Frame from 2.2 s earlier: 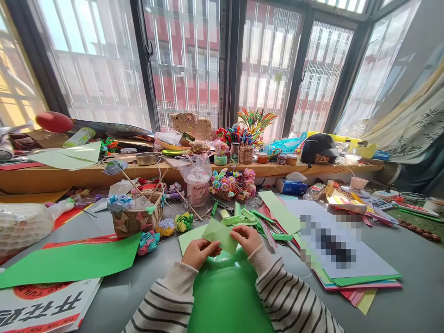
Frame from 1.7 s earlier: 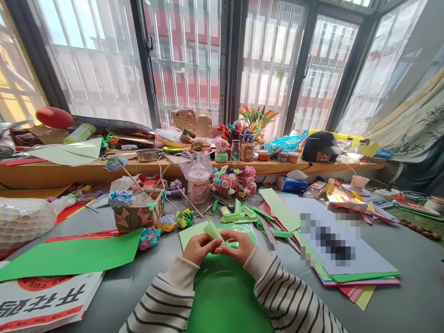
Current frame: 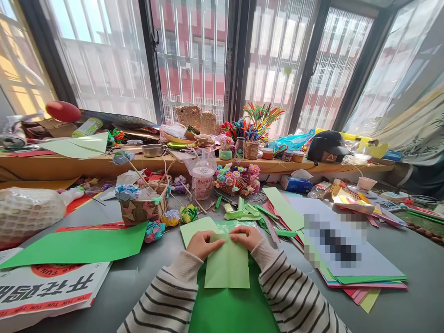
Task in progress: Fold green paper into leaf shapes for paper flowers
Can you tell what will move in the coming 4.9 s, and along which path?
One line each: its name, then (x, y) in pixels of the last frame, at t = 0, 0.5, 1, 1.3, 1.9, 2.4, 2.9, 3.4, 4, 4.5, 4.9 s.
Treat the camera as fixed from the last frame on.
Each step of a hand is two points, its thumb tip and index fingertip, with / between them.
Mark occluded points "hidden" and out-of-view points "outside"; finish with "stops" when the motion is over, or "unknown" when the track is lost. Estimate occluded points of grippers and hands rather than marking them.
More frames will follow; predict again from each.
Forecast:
left hand: (225, 241)/(217, 246) (226, 235)/(223, 239) (226, 238)/(221, 246) (226, 238)/(222, 246) stops

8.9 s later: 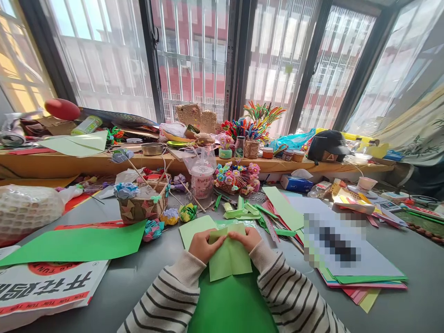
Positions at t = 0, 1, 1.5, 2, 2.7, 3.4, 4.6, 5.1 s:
left hand: (226, 236)/(222, 244) (227, 238)/(224, 240) (225, 235)/(222, 237) (226, 237)/(223, 238) (226, 236)/(223, 237) (224, 234)/(222, 239) (225, 235)/(224, 232) (225, 235)/(223, 234)

